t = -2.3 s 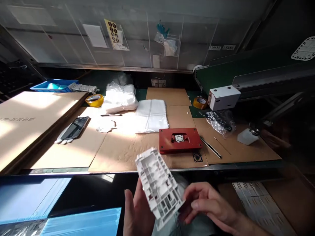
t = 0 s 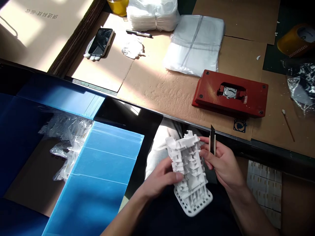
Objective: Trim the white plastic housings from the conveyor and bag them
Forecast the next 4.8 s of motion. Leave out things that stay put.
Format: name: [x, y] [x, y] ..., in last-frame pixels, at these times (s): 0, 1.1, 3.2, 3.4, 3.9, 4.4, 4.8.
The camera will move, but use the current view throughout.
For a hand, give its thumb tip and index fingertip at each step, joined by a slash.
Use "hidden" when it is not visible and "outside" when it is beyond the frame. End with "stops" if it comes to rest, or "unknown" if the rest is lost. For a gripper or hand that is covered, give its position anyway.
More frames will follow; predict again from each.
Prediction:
white plastic housing: [188, 172] [197, 175] hidden hidden hidden hidden [160, 148]
cream utility knife: [212, 144] [224, 163] [216, 174] [216, 173] [216, 176] [221, 159] [222, 165]
left hand: [186, 175]/[191, 159] [191, 194]/[203, 180] unknown
right hand: [199, 151]/[197, 139] [211, 180]/[203, 160] [218, 176]/[204, 168] [218, 176]/[208, 171] [221, 177]/[203, 165] [220, 161]/[212, 152] [212, 161]/[206, 147]

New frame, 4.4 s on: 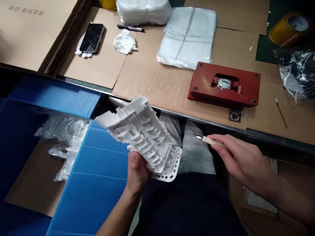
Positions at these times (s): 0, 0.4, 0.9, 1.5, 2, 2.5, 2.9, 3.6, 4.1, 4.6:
white plastic housing: hidden [156, 139] [173, 148] [174, 148] [147, 135] [132, 130] [130, 130] [129, 132] [126, 132] [128, 128]
cream utility knife: [213, 142] [214, 144] [194, 136] [192, 138] [207, 130] [194, 143] [191, 144] [191, 146] [188, 154] [206, 150]
right hand: [215, 148]/[208, 141] [207, 149]/[201, 136] [190, 197]/[172, 177] [190, 199]/[175, 176] [201, 131]/[198, 121] [180, 148]/[183, 129] [182, 148]/[183, 131] [180, 152]/[182, 136] [174, 160]/[177, 143] [193, 149]/[200, 147]

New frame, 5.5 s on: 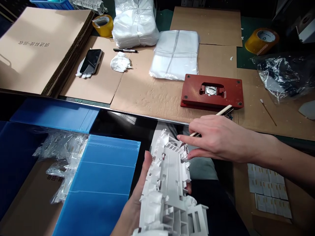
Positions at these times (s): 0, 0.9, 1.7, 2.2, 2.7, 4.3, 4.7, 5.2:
white plastic housing: [169, 187] [171, 172] hidden hidden hidden [182, 164] [210, 166] [216, 178]
cream utility knife: [212, 121] [210, 129] [292, 124] outside outside [282, 114] [286, 138] [291, 173]
cotton swab: [268, 112] [268, 112] [263, 103] outside [313, 102] [262, 106] stops
left hand: [151, 151]/[187, 162] [158, 151]/[181, 150] unknown
right hand: [187, 158]/[182, 140] [198, 131]/[197, 135] [263, 108]/[265, 106] outside outside/[313, 113] [271, 110]/[270, 112] [283, 172]/[285, 173] unknown

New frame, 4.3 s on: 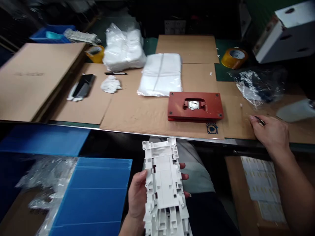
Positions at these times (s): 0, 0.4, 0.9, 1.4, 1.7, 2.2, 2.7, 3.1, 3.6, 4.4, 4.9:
white plastic housing: [165, 187] [195, 184] [203, 196] [197, 199] [186, 193] [175, 193] [175, 192] [176, 209] [177, 208] [173, 209] [169, 198]
cream utility knife: [260, 121] [268, 144] [281, 179] [296, 221] [237, 188] [203, 183] [193, 185] [193, 210] [196, 211] [189, 207] [224, 166]
metal plate with yellow strips: hidden hidden hidden [269, 195] [207, 185] [179, 181] [175, 185] [174, 203] [176, 204] [172, 201] [169, 190]
left hand: [147, 169]/[172, 160] [180, 164]/[198, 165] [188, 173]/[208, 173] [180, 175]/[196, 167] [172, 173]/[181, 166] [162, 172]/[173, 166] [179, 199]/[165, 168] [184, 219]/[168, 182] [185, 218]/[172, 193] [182, 216]/[170, 190] [170, 172]/[168, 168]
right hand: [250, 118]/[251, 119] [276, 177]/[280, 178] unknown

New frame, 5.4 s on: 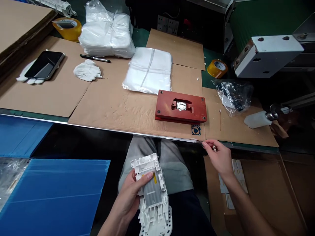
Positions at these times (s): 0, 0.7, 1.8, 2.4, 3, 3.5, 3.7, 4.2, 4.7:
white plastic housing: [153, 195] [154, 197] [150, 179] [149, 183] [149, 183] [150, 183] [150, 183] [151, 183] [167, 150]
cream utility knife: [214, 148] [207, 160] [232, 193] [180, 186] [178, 185] [179, 186] [178, 186] [175, 183] [187, 172]
metal plate with yellow strips: [152, 189] [154, 191] hidden hidden hidden hidden hidden hidden [166, 148]
black square fan gasket: hidden [200, 149] [212, 170] [151, 182] [151, 183] [151, 184] [151, 183] [154, 184] [135, 149]
left hand: [156, 171]/[151, 166] [158, 173]/[153, 167] [158, 177]/[149, 169] [153, 185]/[148, 186] [154, 186]/[148, 187] [154, 187]/[149, 188] [155, 186]/[150, 187] [155, 185]/[151, 187] [156, 155]/[151, 136]
right hand: [204, 142]/[204, 143] [197, 150]/[205, 147] [213, 175]/[216, 171] [160, 183]/[165, 165] [159, 183]/[163, 165] [159, 182]/[164, 164] [159, 183]/[164, 164] [153, 183]/[164, 158] [202, 148]/[193, 133]

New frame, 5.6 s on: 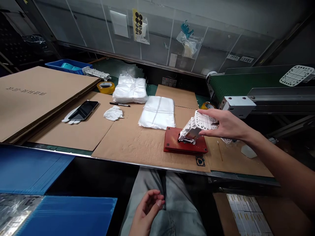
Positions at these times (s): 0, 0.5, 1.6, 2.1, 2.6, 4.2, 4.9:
white plastic housing: [196, 127] [193, 129] hidden hidden hidden [163, 232] outside
cream utility knife: hidden hidden hidden hidden [156, 133] [201, 226] [207, 207]
clear plastic bag: hidden hidden hidden [152, 116] [145, 127] [207, 207] [176, 199]
right hand: [202, 133]/[198, 111] [200, 139]/[190, 120] [144, 122]/[147, 120] [148, 109]/[151, 109] [138, 133]/[143, 136] [185, 230]/[174, 233] [189, 208]/[188, 216]

